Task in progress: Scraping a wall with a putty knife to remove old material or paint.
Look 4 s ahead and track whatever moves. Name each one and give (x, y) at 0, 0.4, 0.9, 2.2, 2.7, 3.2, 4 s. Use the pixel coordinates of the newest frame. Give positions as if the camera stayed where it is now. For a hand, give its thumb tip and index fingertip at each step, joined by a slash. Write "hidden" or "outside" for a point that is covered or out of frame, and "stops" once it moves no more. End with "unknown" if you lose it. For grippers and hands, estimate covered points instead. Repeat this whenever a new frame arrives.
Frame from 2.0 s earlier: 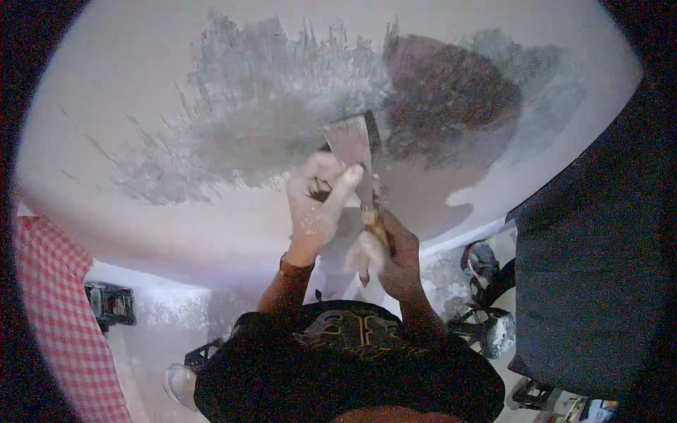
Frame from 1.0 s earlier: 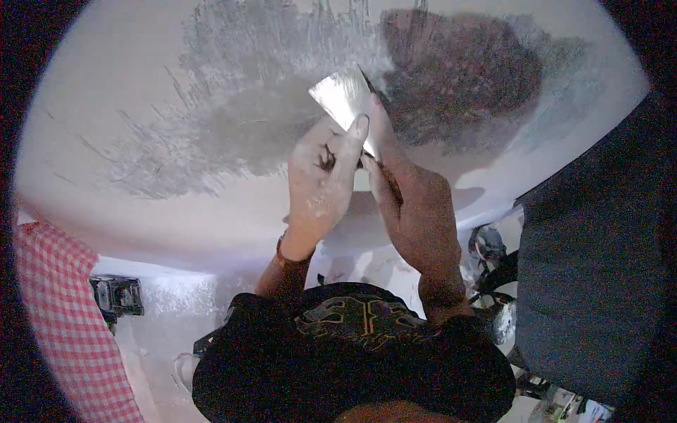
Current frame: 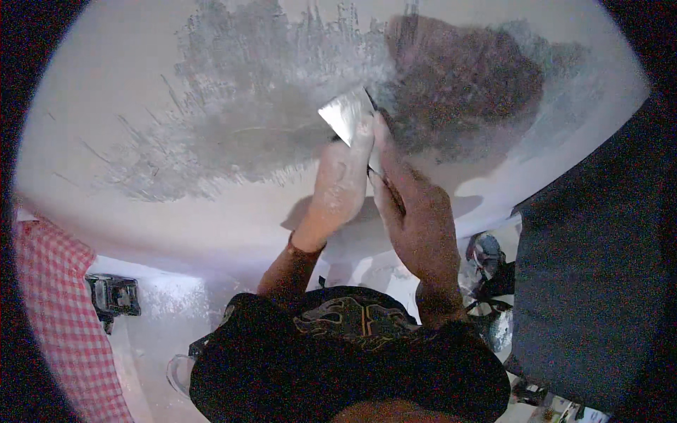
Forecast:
putty knife with wooden handle: (368, 151) (362, 136) (355, 140) (382, 105) (379, 122) (369, 86) (387, 271)
left hand: (363, 123)/(368, 166) (367, 130)/(370, 114) (341, 120)/(365, 151) (389, 85)/(395, 116) (373, 77)/(388, 106) (354, 73)/(376, 112) (392, 262)/(397, 261)
right hand: (375, 185)/(374, 129) (384, 193)/(384, 139) (366, 185)/(366, 117) (399, 152)/(404, 79) (389, 142)/(394, 73) (385, 151)/(382, 75) (392, 295)/(398, 268)

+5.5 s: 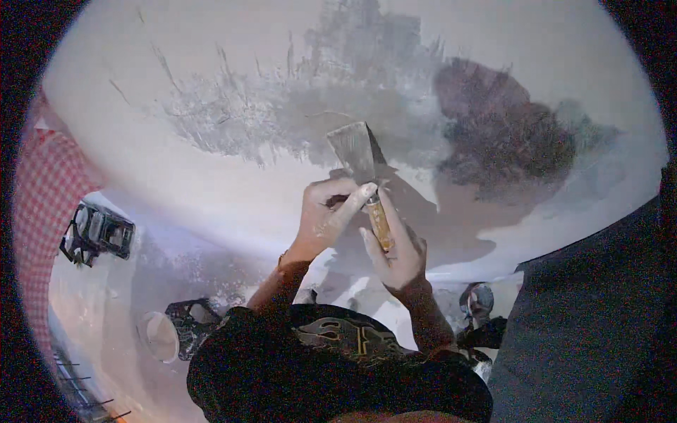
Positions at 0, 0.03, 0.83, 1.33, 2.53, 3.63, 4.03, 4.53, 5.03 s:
putty knife with wooden handle: (368, 185) (368, 185) (325, 193) (273, 134) (264, 75) (278, 96) (253, 93) (267, 99) (271, 95)
left hand: (368, 194)/(371, 193) (364, 192)/(366, 190) (314, 201)/(324, 197) (274, 149)/(294, 149) (258, 85)/(257, 81) (260, 90)/(274, 124) (256, 105)/(260, 107) (264, 106)/(266, 122) (261, 98)/(275, 112)
right hand: (368, 237)/(386, 195) (364, 235)/(384, 191) (313, 256)/(332, 202) (293, 211)/(295, 166) (360, 104)/(347, 50) (362, 106)/(349, 47) (372, 107)/(352, 48) (372, 106)/(350, 46) (367, 112)/(362, 45)

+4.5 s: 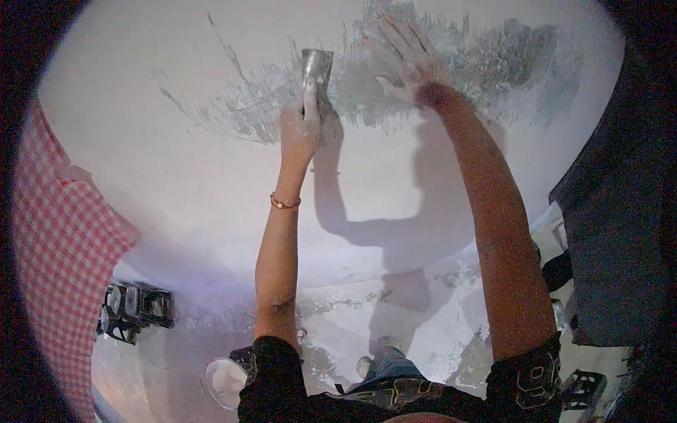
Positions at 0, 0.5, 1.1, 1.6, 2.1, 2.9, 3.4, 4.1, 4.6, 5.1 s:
putty knife with wooden handle: (313, 87) (314, 84) (316, 96) (308, 88) (326, 84) (319, 93) (317, 80) (305, 73) (298, 84) (300, 59)
left hand: (316, 88)/(313, 107) (312, 83)/(316, 100) (269, 99)/(309, 126) (297, 87)/(321, 105) (341, 99)/(333, 66) (321, 112)/(324, 71) (315, 96)/(326, 55) (302, 84)/(318, 51) (296, 100)/(303, 72) (301, 71)/(314, 37)

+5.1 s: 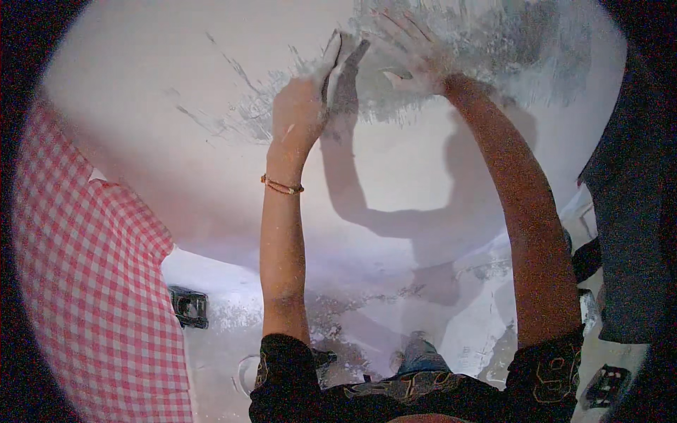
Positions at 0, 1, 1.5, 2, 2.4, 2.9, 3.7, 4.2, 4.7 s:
putty knife with wooden handle: (322, 76) (325, 100) (345, 53) (337, 98) (340, 68) (337, 50) (352, 79) (362, 90) (358, 94)
left hand: (324, 87)/(331, 54) (328, 106)/(325, 77) (350, 55)/(351, 24) (338, 105)/(335, 79) (346, 78)/(346, 44) (339, 59)/(338, 33) (358, 81)/(346, 48) (367, 90)/(355, 63) (362, 99)/(355, 78)
right hand: (390, 71)/(365, 36) (390, 75)/(368, 38) (389, 72)/(372, 37) (397, 73)/(373, 38) (393, 74)/(373, 40) (395, 74)/(381, 44) (397, 76)/(375, 41) (400, 74)/(381, 44) (399, 76)/(379, 49)

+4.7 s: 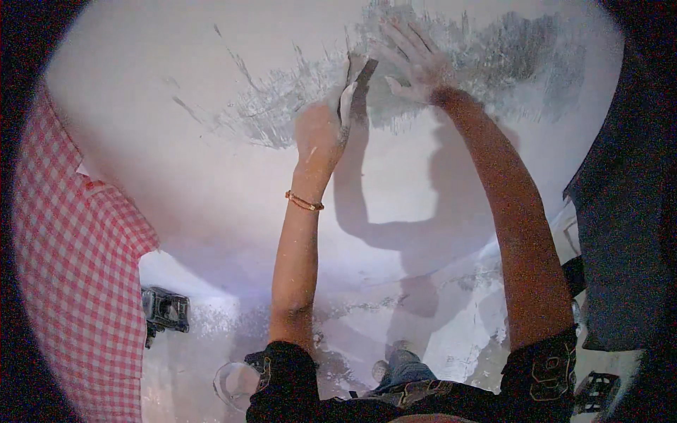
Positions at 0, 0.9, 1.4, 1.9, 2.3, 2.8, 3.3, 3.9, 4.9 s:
putty knife with wooden handle: (346, 92) (336, 99) (338, 101) (338, 101) (319, 105) (316, 108) (296, 134) (311, 100) (316, 128)
left hand: (350, 97)/(344, 75) (333, 112)/(326, 82) (338, 115)/(325, 84) (346, 112)/(327, 82) (324, 101)/(336, 111) (313, 112)/(319, 122) (295, 127)/(301, 161) (309, 92)/(318, 123) (295, 110)/(322, 134)
right hand: (390, 76)/(370, 46) (393, 79)/(374, 46) (394, 77)/(375, 45) (390, 78)/(374, 48) (391, 81)/(373, 48) (374, 68)/(352, 34) (380, 61)/(358, 33) (394, 85)/(392, 61) (306, 126)/(305, 136)

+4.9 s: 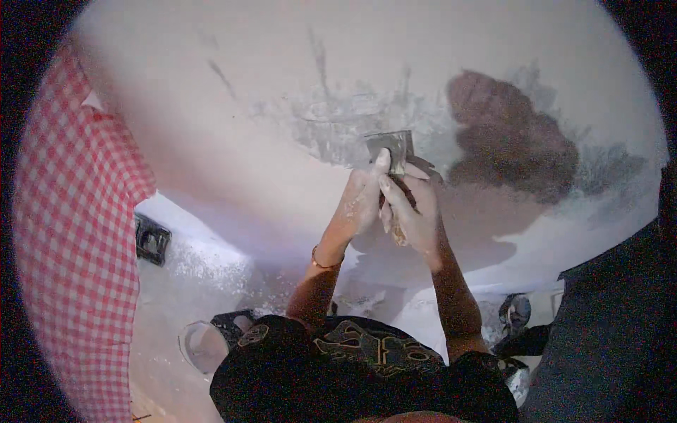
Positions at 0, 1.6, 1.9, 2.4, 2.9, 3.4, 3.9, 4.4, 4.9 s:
putty knife with wooden handle: (392, 180) (375, 142) (393, 153) (397, 146) (394, 130) (382, 150) (451, 168) (557, 218) (559, 220)
left hand: (378, 149)/(394, 183) (360, 152)/(317, 114) (360, 155)/(313, 112) (360, 155)/(315, 113) (370, 178)/(328, 122) (379, 148)/(388, 165) (389, 144)/(390, 160) (531, 198)/(519, 208) (535, 200)/(528, 204)
right hand: (385, 178)/(375, 182) (411, 166)/(372, 120) (423, 178)/(385, 132) (433, 162)/(391, 114) (399, 157)/(399, 116) (389, 168)/(392, 134) (443, 183)/(457, 155) (549, 230)/(567, 209) (554, 232)/(565, 210)

